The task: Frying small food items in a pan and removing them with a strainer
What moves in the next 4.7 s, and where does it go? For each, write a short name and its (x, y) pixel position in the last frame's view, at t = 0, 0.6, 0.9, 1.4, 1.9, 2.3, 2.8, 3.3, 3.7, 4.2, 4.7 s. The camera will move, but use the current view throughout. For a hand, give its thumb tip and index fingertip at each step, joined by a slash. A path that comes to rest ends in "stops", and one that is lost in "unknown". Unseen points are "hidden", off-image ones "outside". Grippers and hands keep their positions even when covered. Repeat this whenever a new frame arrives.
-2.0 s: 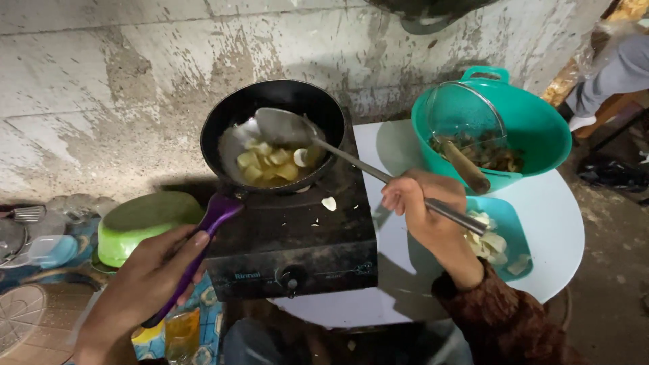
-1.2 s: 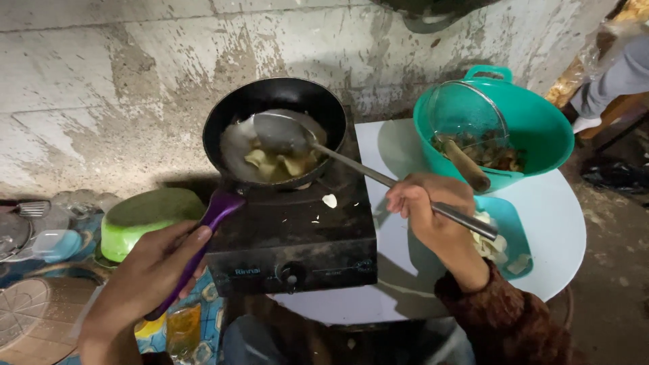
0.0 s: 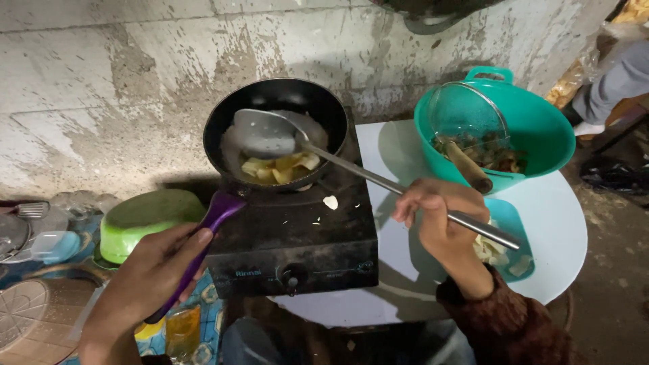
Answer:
metal slotted spatula: (360, 172) (360, 169) (376, 152) (369, 163) (368, 168) (374, 163) (365, 149) (355, 167) (361, 177) (387, 171) (387, 180)
batch of frying chips: (278, 167) (299, 159) (286, 148) (286, 155) (282, 169) (282, 161) (284, 158) (283, 159) (283, 162) (286, 161) hidden
right hand: (423, 187)/(400, 208) (411, 196)/(401, 213) (420, 184)/(404, 199) (418, 176)/(400, 201) (451, 180)/(415, 201) (419, 181)/(401, 202) (403, 173)/(390, 178) (363, 189)/(356, 175) (383, 189)/(378, 204) (469, 192)/(442, 206) (472, 191)/(425, 192)

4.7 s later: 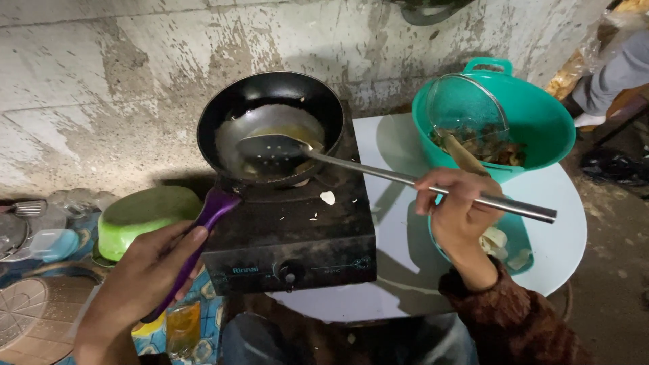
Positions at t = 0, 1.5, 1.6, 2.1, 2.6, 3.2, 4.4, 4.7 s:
metal slotted spatula: (383, 174) (404, 185) (404, 184) (374, 174) (398, 156) (379, 166) (361, 164) (367, 162)
batch of frying chips: hidden (284, 137) (283, 137) (271, 132) (271, 137) (265, 146) (270, 137) (268, 149)
right hand: (470, 185)/(422, 186) (539, 236)/(453, 226) (507, 223)/(447, 222) (399, 175)/(405, 186) (448, 168)/(446, 185) (438, 174)/(413, 179) (384, 182)/(375, 195) (431, 190)/(409, 186)

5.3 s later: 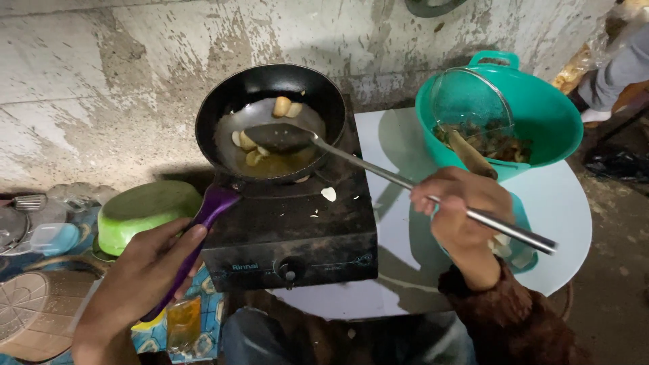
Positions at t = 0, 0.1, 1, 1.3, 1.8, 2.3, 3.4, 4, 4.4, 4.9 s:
metal slotted spatula: (383, 171) (375, 164) (374, 140) (371, 137) (367, 155) (366, 156) (372, 144) (369, 160) (368, 171) (368, 170)
batch of frying chips: (255, 148) (263, 150) (276, 126) (273, 125) (270, 147) (277, 142) (276, 135) (274, 137) stops
right hand: (450, 197)/(416, 199) (438, 185)/(409, 189) (418, 176)/(400, 188) (404, 160)/(390, 176) (443, 171)/(411, 178) (424, 171)/(404, 181) (434, 167)/(413, 179) (415, 170)/(398, 196) (423, 188)/(388, 193) (405, 192)/(388, 211)

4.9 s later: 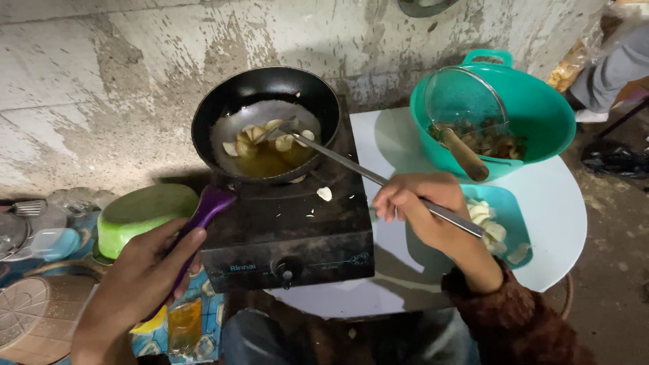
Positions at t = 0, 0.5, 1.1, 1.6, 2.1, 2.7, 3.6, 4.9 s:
metal slotted spatula: (360, 169) (358, 154) (363, 141) (359, 145) (355, 150) (350, 162) (362, 146) (370, 138)
batch of frying chips: (264, 138) (268, 142) (266, 140) (265, 140) (260, 148) (268, 155) (268, 137) (270, 134)
left hand: (202, 231)/(200, 257) (203, 232)/(206, 250) (203, 233)/(209, 248) (204, 233)/(203, 255) stops
right hand: (396, 191)/(381, 210) (415, 163)/(389, 194) (425, 149)/(407, 162) (387, 166)/(384, 174) (389, 167)/(378, 167) (381, 177)/(377, 175) (391, 170)/(389, 163) (401, 164)/(399, 163)

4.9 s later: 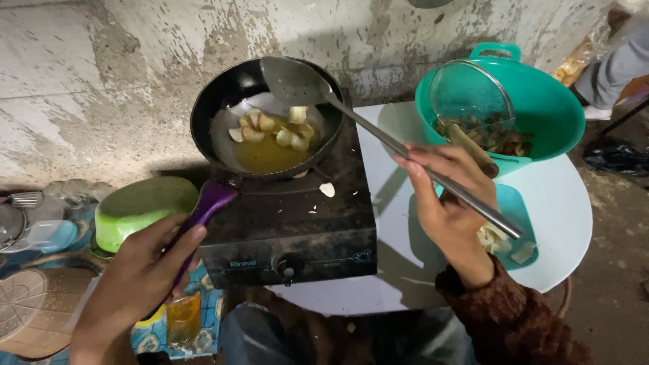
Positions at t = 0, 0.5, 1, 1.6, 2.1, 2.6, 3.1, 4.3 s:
metal slotted spatula: (377, 133) (372, 144) (365, 156) (382, 135) (388, 125) (372, 146) (371, 151) (336, 147)
batch of frying chips: (273, 127) (274, 131) (283, 150) (271, 126) (275, 126) (274, 140) (276, 137) (271, 133)
left hand: (203, 230)/(199, 249) (197, 229)/(212, 221) (196, 228)/(208, 218) (197, 230)/(193, 226) (200, 230)/(196, 228) (200, 229)/(192, 227) (200, 246)/(195, 220) (197, 249)/(189, 214)
right hand: (409, 160)/(407, 159) (402, 165)/(395, 161) (404, 171)/(402, 164) (416, 158)/(412, 160) (425, 158)/(423, 158) (409, 166)/(407, 160) (405, 172)/(400, 169) (365, 171)/(359, 171)

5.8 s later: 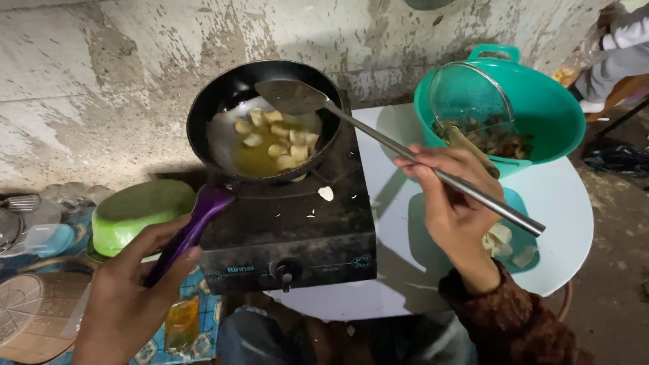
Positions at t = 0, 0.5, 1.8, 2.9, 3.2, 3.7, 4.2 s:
metal slotted spatula: (380, 139) (372, 151) (387, 150) (380, 164) (378, 149) (380, 147) (359, 152)
batch of frying chips: (278, 136) (276, 144) (276, 143) (256, 131) (264, 137) (260, 135) (258, 142)
right hand: (416, 165)/(413, 163) (407, 170)/(404, 166) (426, 166)/(420, 164) (407, 179)/(392, 179) (413, 176)/(404, 166) (394, 174)/(397, 159) (401, 167)/(387, 184)

